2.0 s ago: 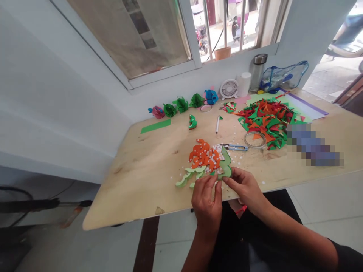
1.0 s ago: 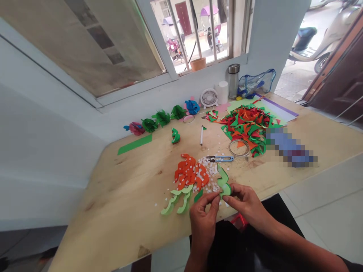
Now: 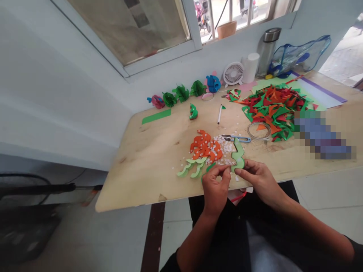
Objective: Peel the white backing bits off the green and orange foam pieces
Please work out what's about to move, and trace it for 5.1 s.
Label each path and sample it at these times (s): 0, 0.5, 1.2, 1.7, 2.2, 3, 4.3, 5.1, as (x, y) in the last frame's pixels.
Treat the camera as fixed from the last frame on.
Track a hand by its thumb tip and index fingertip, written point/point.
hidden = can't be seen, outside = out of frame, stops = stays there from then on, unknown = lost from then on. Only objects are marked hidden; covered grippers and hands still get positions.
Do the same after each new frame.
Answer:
stack of wavy foam pieces with light green top: (238, 155) (239, 161) (244, 171) (237, 177) (237, 168) (239, 168) (236, 173) (236, 180)
left hand: (230, 169)/(233, 167) (230, 177)/(233, 173) (226, 168)/(227, 160) (238, 173)/(234, 170) (234, 179)/(235, 175) (233, 175)/(235, 177) (236, 165)/(233, 156) (234, 167)/(233, 161)
right hand: (234, 170)/(235, 171) (235, 180)/(234, 180) (241, 187)/(245, 194) (237, 186)/(239, 184) (237, 178)/(239, 180) (237, 178)/(240, 184) (238, 178)/(238, 180) (235, 171)/(237, 177)

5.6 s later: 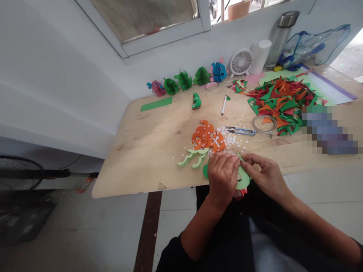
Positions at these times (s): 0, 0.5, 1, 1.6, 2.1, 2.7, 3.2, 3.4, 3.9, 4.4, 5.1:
stack of wavy foam pieces with light green top: (243, 174) (244, 175) (246, 175) (249, 177) (248, 174) (244, 170) (246, 167) (248, 165) (240, 158) (242, 158) (251, 149)
dark green wavy foam piece: (206, 171) (206, 171) (206, 171) (206, 171) (206, 171) (206, 171) (206, 171) (206, 171) (206, 171) (210, 165) (234, 147)
left hand: (238, 161)/(241, 158) (237, 158)/(239, 159) (239, 161)/(242, 159) (240, 161)/(241, 161) (235, 149)/(236, 153) (242, 157)/(239, 154) (250, 162)/(244, 153) (251, 167)/(245, 159) (237, 166)/(234, 156) (208, 172)/(209, 170) (230, 155)/(230, 152)
right hand: (241, 162)/(239, 166) (242, 163)/(239, 166) (243, 163)/(242, 168) (242, 163)/(243, 170) (243, 161)/(244, 169) (243, 159)/(244, 166) (246, 156)/(243, 160) (247, 155)/(245, 157) (240, 161)/(241, 164) (243, 156)/(243, 160) (252, 147)/(248, 143)

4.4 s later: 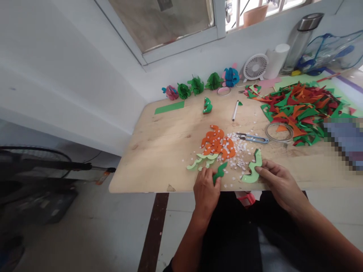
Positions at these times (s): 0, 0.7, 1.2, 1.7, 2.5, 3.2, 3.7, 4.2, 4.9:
stack of wavy foam pieces with light green top: (254, 168) (264, 159) (264, 158) (265, 160) (265, 161) (262, 163) (259, 164) (259, 167) (258, 167)
dark green wavy foam piece: (220, 172) (246, 154) (247, 154) (242, 149) (233, 169) stops
left hand: (217, 179)/(218, 177) (241, 163)/(241, 160) (244, 163)/(242, 158) (238, 160)/(239, 162) unknown
right hand: (255, 166)/(255, 170) (265, 158)/(260, 153) (266, 156)/(261, 151) (266, 159)/(261, 154) (265, 163)/(267, 161) unknown

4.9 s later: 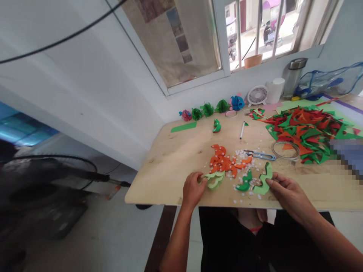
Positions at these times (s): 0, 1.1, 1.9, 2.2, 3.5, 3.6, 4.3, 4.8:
stack of wavy foam pieces with light green top: (264, 180) (263, 178) (245, 178) (243, 178) (243, 173) stops
light green wavy foam piece: (215, 180) (211, 172) (219, 174) (218, 175) (243, 172) stops
left hand: (205, 179)/(205, 174) (208, 171)/(210, 173) (218, 177)/(217, 176) (216, 177)/(215, 175) (244, 174)/(239, 171) (244, 173)/(239, 171) (239, 174)/(238, 169) (239, 174)/(238, 168)
right hand: (265, 184)/(264, 181) (264, 178)/(266, 181) (243, 178)/(250, 183) (242, 179)/(248, 183) (240, 174)/(244, 178) (241, 173)/(245, 179) (240, 177)/(245, 178) (239, 176)/(243, 178)

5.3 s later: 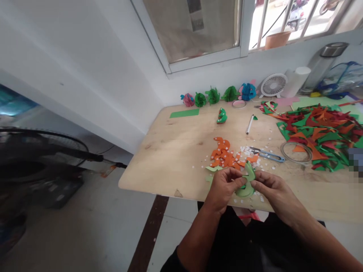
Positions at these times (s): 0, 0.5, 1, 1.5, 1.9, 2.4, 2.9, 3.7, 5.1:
stack of wavy foam pieces with light green top: (248, 181) (249, 182) (248, 181) (245, 181) (247, 181) (247, 185) (251, 191) (257, 196) (255, 193)
light green wavy foam piece: (248, 181) (249, 182) (248, 181) (245, 181) (247, 181) (247, 185) (251, 191) (257, 196) (255, 193)
left hand: (251, 180)/(243, 180) (252, 181)/(245, 180) (250, 182)/(246, 177) (247, 182)/(245, 179) (248, 182)/(246, 177) (251, 171)/(246, 167) (253, 173)/(250, 173) (253, 178)/(254, 180) (244, 174)/(247, 178)
right hand: (248, 183)/(246, 183) (250, 184)/(246, 183) (248, 183)/(248, 185) (249, 180)/(246, 184) (244, 185)/(248, 188) (245, 187)/(248, 189) (252, 183)/(249, 184) (257, 182)/(251, 183) (252, 180)/(249, 182)

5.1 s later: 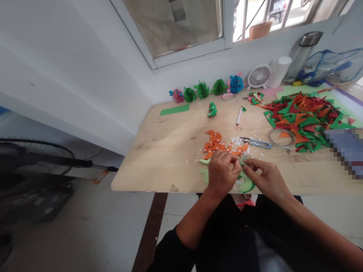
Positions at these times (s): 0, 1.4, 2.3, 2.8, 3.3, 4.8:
stack of wavy foam pieces with light green top: (245, 178) (241, 167) (243, 171) (243, 172) (250, 165) (243, 151)
light green wavy foam piece: (245, 178) (241, 167) (243, 171) (243, 172) (250, 165) (242, 154)
left hand: (235, 161)/(238, 164) (237, 152)/(235, 157) (238, 157)/(238, 160) (237, 157)/(237, 161) (230, 154)/(232, 157) (241, 158)/(242, 161)
right hand: (242, 166)/(240, 169) (240, 157)/(238, 159) (244, 161)/(240, 161) (243, 161)/(240, 161) (247, 156)/(243, 158) (246, 159)/(247, 164)

